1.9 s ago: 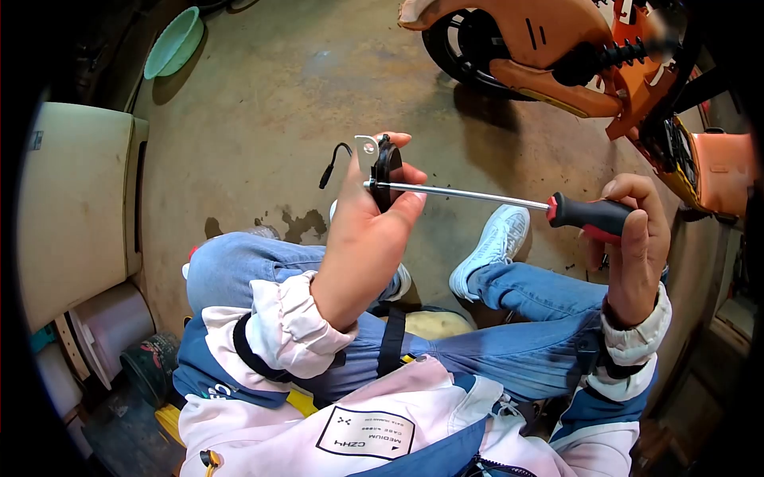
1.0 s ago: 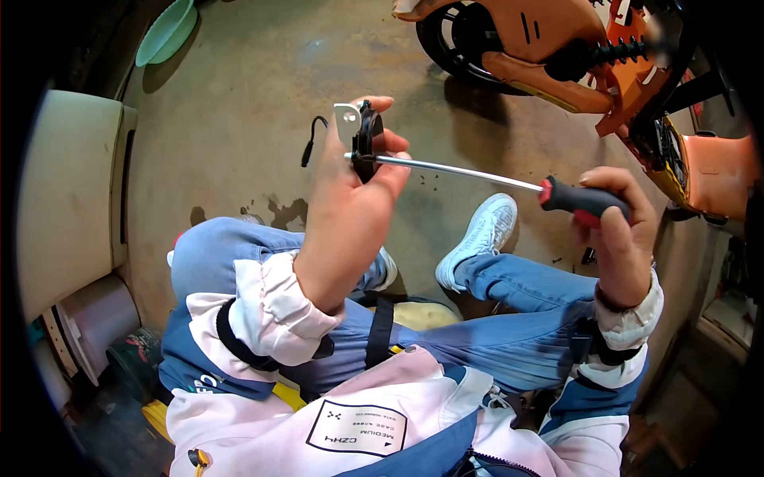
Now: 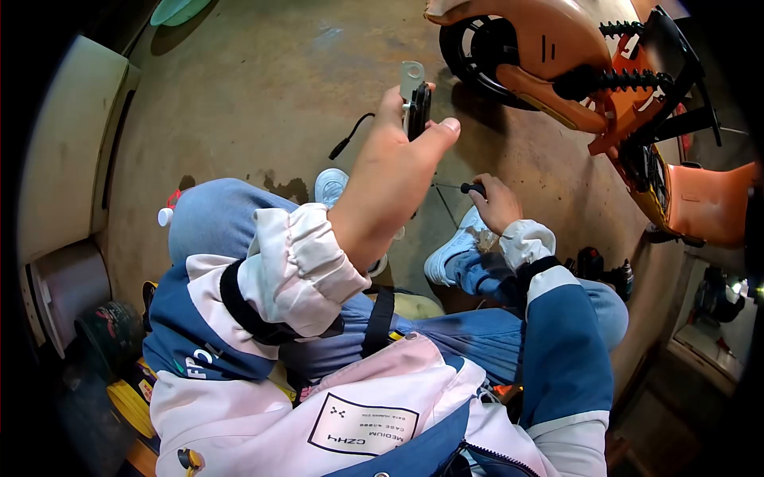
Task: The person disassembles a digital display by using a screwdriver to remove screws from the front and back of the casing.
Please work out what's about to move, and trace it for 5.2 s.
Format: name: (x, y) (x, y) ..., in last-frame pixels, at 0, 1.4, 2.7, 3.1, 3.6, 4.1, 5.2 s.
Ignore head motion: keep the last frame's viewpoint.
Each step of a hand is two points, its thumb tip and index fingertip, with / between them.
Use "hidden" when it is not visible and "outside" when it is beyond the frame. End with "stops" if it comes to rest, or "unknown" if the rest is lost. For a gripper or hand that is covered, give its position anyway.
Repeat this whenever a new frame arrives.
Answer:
black oval digital display with metal bracket: (418, 113) (421, 136) (419, 133) (417, 133) (409, 127) (412, 124) (438, 136)
screwdriver with red and black handle: (467, 187) (596, 177) (594, 180) (594, 183) (589, 180) (586, 172) (585, 196)
small black screw: hidden (454, 105) (456, 104) (460, 108) (457, 110) (459, 101) (428, 164)
left hand: (458, 119)/(431, 99) (441, 82)/(428, 76) (445, 82)/(430, 70) (449, 84)/(425, 70) (450, 89)/(420, 66) (448, 83)/(420, 66) (411, 66)/(443, 72)
right hand: (473, 190)/(479, 179) (643, 199)/(626, 174) (644, 201)/(624, 174) (644, 202)/(623, 175) (632, 207)/(623, 178) (637, 195)/(626, 172) (637, 203)/(622, 180)

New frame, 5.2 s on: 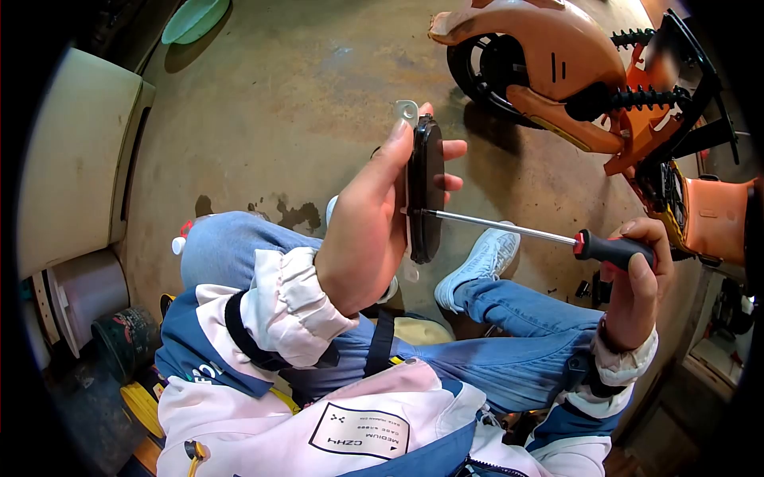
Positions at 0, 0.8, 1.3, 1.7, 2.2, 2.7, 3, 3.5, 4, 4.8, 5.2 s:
black oval digital display with metal bracket: (425, 188) (408, 179) (411, 180) (411, 182) stops
screwdriver with red and black handle: (584, 244) (559, 239) (555, 238) (555, 239) (555, 238) (555, 239) (552, 233) stops
left hand: (391, 119)/(433, 114) (381, 121)/(411, 109) stops
right hand: (639, 256)/(627, 224) (637, 245)/(606, 214) (630, 242)/(605, 206) (624, 238)/(602, 210) (619, 240)/(606, 207) (622, 242)/(604, 209) (615, 243)/(609, 194) (616, 247)/(607, 198) (619, 243)/(606, 198) (615, 252)/(601, 199) (615, 240)/(598, 204)

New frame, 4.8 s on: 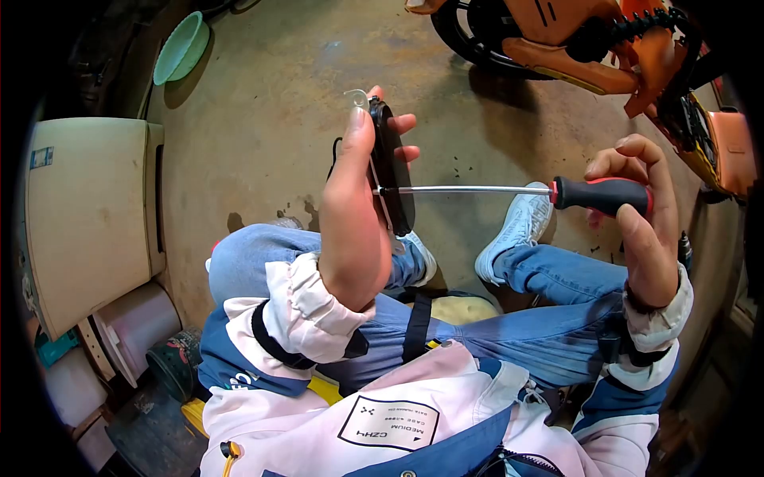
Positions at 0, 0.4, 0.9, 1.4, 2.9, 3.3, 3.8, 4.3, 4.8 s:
screwdriver with red and black handle: (559, 192) (559, 194) (558, 195) (558, 195) (553, 197) (553, 198) (549, 205) (552, 204) (520, 157)
right hand: (637, 206)/(615, 143) (635, 190)/(613, 149) (633, 208)/(619, 152) (627, 217)/(617, 150) (620, 217)/(611, 162) (620, 200)/(600, 181) (604, 227)/(591, 188) (612, 217)/(589, 186) (530, 157)/(540, 137)

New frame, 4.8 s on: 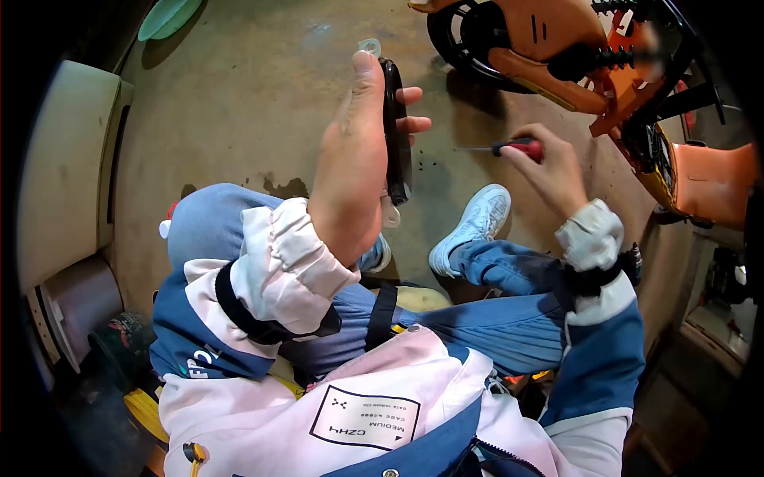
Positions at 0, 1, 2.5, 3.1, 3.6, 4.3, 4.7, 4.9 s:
black oval digital display with metal bracket: (396, 132) (384, 117) (409, 139) (404, 141) (398, 123) (416, 118) (416, 119) (409, 111)
screwdriver with red and black handle: (498, 149) (462, 166) (608, 174) (606, 172) (606, 175) (607, 184) (605, 184) (604, 177)
small black screw: hidden hidden (456, 113) (452, 108) (457, 117) (463, 130) (461, 129) (458, 125)
left hand: (362, 57)/(399, 72) (419, 93)/(398, 65) (441, 90)/(427, 74) (440, 100)/(422, 76) (448, 109)/(424, 73) (454, 128)/(448, 83) (450, 128)/(452, 80) (449, 125)/(444, 73)
right hand: (508, 149)/(517, 134) (466, 165)/(475, 156) (660, 188)/(632, 162) (659, 188)/(633, 161) (658, 195)/(637, 164) (645, 224)/(648, 176) (643, 227)/(647, 177) (649, 211)/(645, 165)

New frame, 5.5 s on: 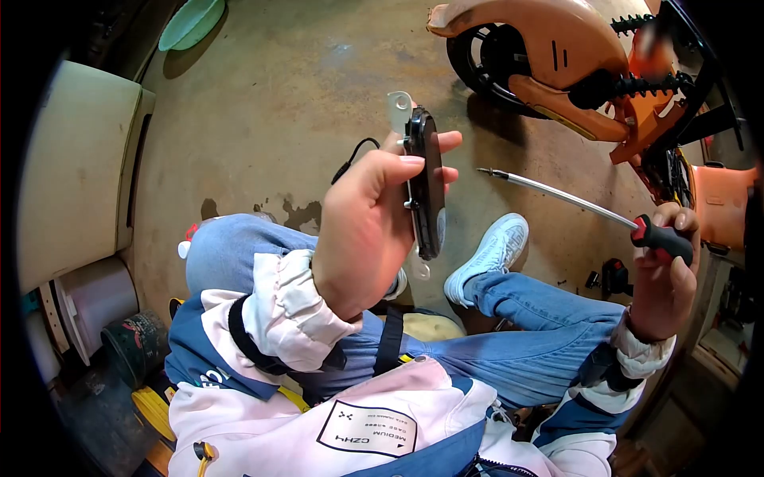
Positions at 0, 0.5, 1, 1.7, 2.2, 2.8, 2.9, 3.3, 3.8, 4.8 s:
black oval digital display with metal bracket: (424, 182) (428, 191) (421, 196) (406, 185) (406, 184) (406, 184) (407, 185) (406, 185) (399, 182) (399, 184)
screwdriver with red and black handle: (641, 230) (626, 252) (592, 254) (571, 251) (567, 248) stops
small black screw: (483, 169) (449, 230) hidden hidden hidden hidden hidden hidden hidden hidden
left hand: (404, 154)/(432, 122) (413, 117)/(456, 160) (407, 120)/(447, 174) (393, 119)/(422, 157) (395, 116)/(422, 154) (393, 114)/(423, 152) (393, 114)/(423, 149) (391, 113)/(422, 150) (368, 121)/(419, 151) (380, 132)/(419, 151)
right hand: (683, 261)/(675, 210) (674, 273)/(665, 221) (648, 276)/(636, 222) (657, 247)/(616, 210) (652, 246)/(618, 204) (640, 245)/(621, 195) (635, 247)/(620, 202) (632, 260)/(622, 198) (632, 259)/(623, 193) (641, 247)/(616, 202)

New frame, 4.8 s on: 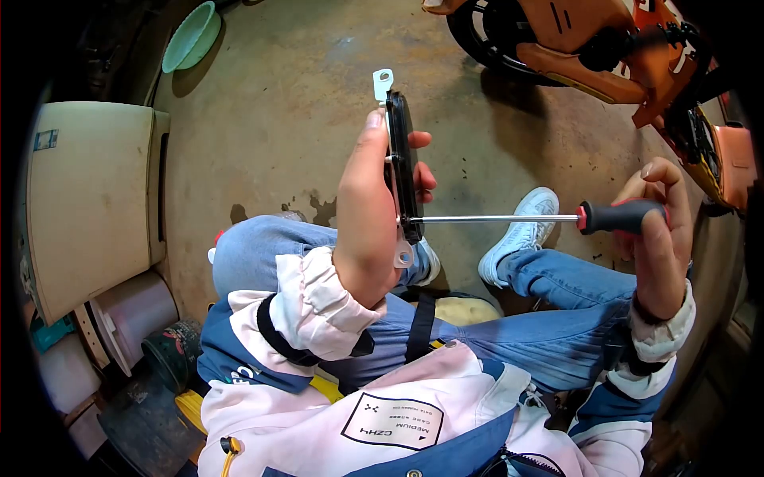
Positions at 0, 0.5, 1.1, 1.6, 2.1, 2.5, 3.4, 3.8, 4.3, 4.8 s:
screwdriver with red and black handle: (585, 217) (584, 220) (581, 218) (582, 218) (580, 220) (580, 223) (579, 220) (578, 218) (574, 226) (567, 221)
right hand: (667, 215)/(638, 165) (660, 213)/(634, 170) (668, 208)/(629, 175) (659, 211)/(635, 172) (656, 214)/(634, 170) (658, 222)/(632, 186) (645, 216)/(628, 179) (653, 221)/(627, 175) (636, 239)/(618, 201) (630, 206)/(600, 203)

